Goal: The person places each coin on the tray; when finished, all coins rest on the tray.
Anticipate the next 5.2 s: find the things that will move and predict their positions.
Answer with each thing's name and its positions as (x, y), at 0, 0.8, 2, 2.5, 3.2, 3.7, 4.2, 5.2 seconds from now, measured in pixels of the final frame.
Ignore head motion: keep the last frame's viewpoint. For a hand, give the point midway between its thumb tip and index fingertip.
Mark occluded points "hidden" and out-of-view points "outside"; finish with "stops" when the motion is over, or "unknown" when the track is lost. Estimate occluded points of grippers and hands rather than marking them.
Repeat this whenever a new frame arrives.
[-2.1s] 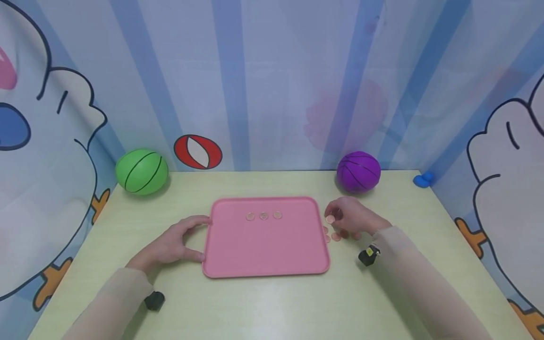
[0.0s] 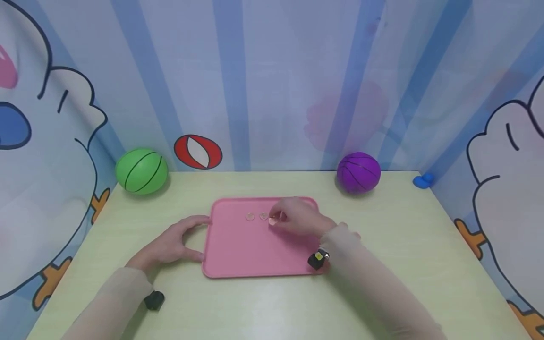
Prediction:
small copper coin: (272, 221) (257, 229) (251, 228) stops
right hand: (270, 218) (257, 226) (254, 225) (252, 225) (252, 225) (274, 216) (302, 210) (334, 218)

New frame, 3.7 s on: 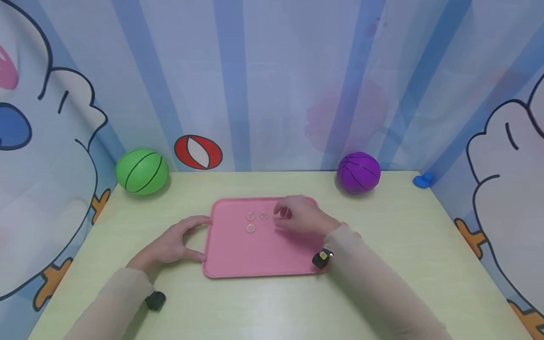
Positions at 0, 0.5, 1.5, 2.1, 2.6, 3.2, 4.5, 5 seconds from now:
right hand: (274, 216) (303, 210) (334, 218) stops

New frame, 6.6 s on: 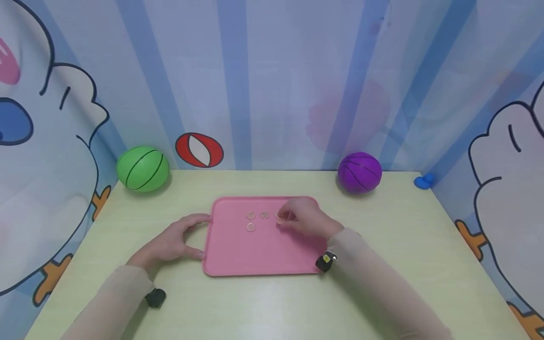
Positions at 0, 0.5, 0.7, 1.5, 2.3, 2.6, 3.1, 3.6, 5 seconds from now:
small copper coin: (280, 221) (269, 227) (267, 227) stops
right hand: (277, 217) (267, 224) (266, 225) (265, 223) (265, 223) (269, 221) (294, 214) (322, 215) (346, 229)

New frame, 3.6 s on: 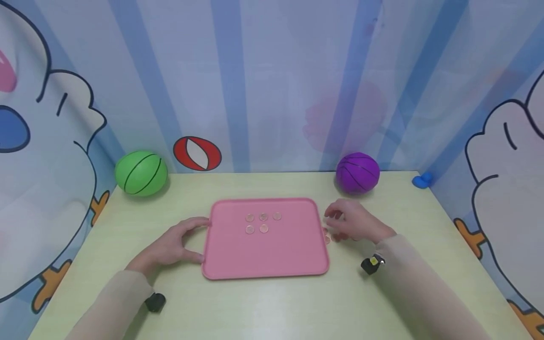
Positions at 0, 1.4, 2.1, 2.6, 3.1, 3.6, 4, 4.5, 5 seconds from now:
small copper coin: hidden (355, 236) (355, 236) (355, 236) (355, 236) (355, 235) (357, 236) (347, 230) (324, 226)
right hand: (321, 216) (345, 230) (346, 230) (347, 231) (346, 231) (346, 230) (347, 231) (339, 227) (318, 223)

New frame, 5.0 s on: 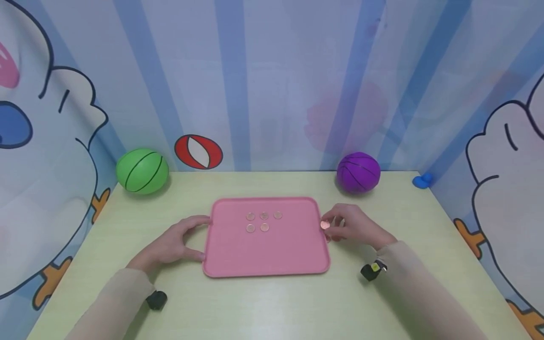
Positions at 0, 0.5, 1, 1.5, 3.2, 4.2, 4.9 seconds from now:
small copper coin: (325, 225) (298, 221) (282, 226) stops
right hand: (318, 222) (294, 219) (280, 222) (279, 223) (316, 215) (336, 228) (335, 228)

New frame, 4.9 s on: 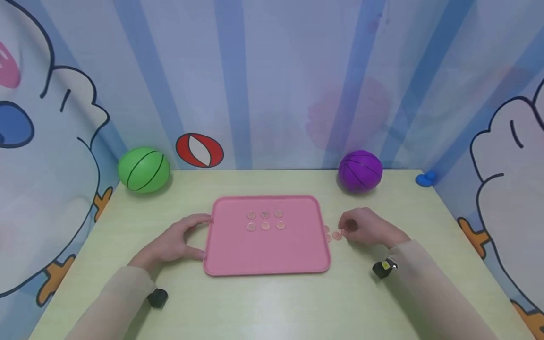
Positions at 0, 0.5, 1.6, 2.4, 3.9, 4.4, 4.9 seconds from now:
small copper coin: (344, 232) (345, 233) (344, 231) (346, 232) (342, 227) (316, 220) (279, 226)
right hand: (336, 227) (337, 227) (336, 227) (338, 229) (333, 224) (310, 217) (276, 224)

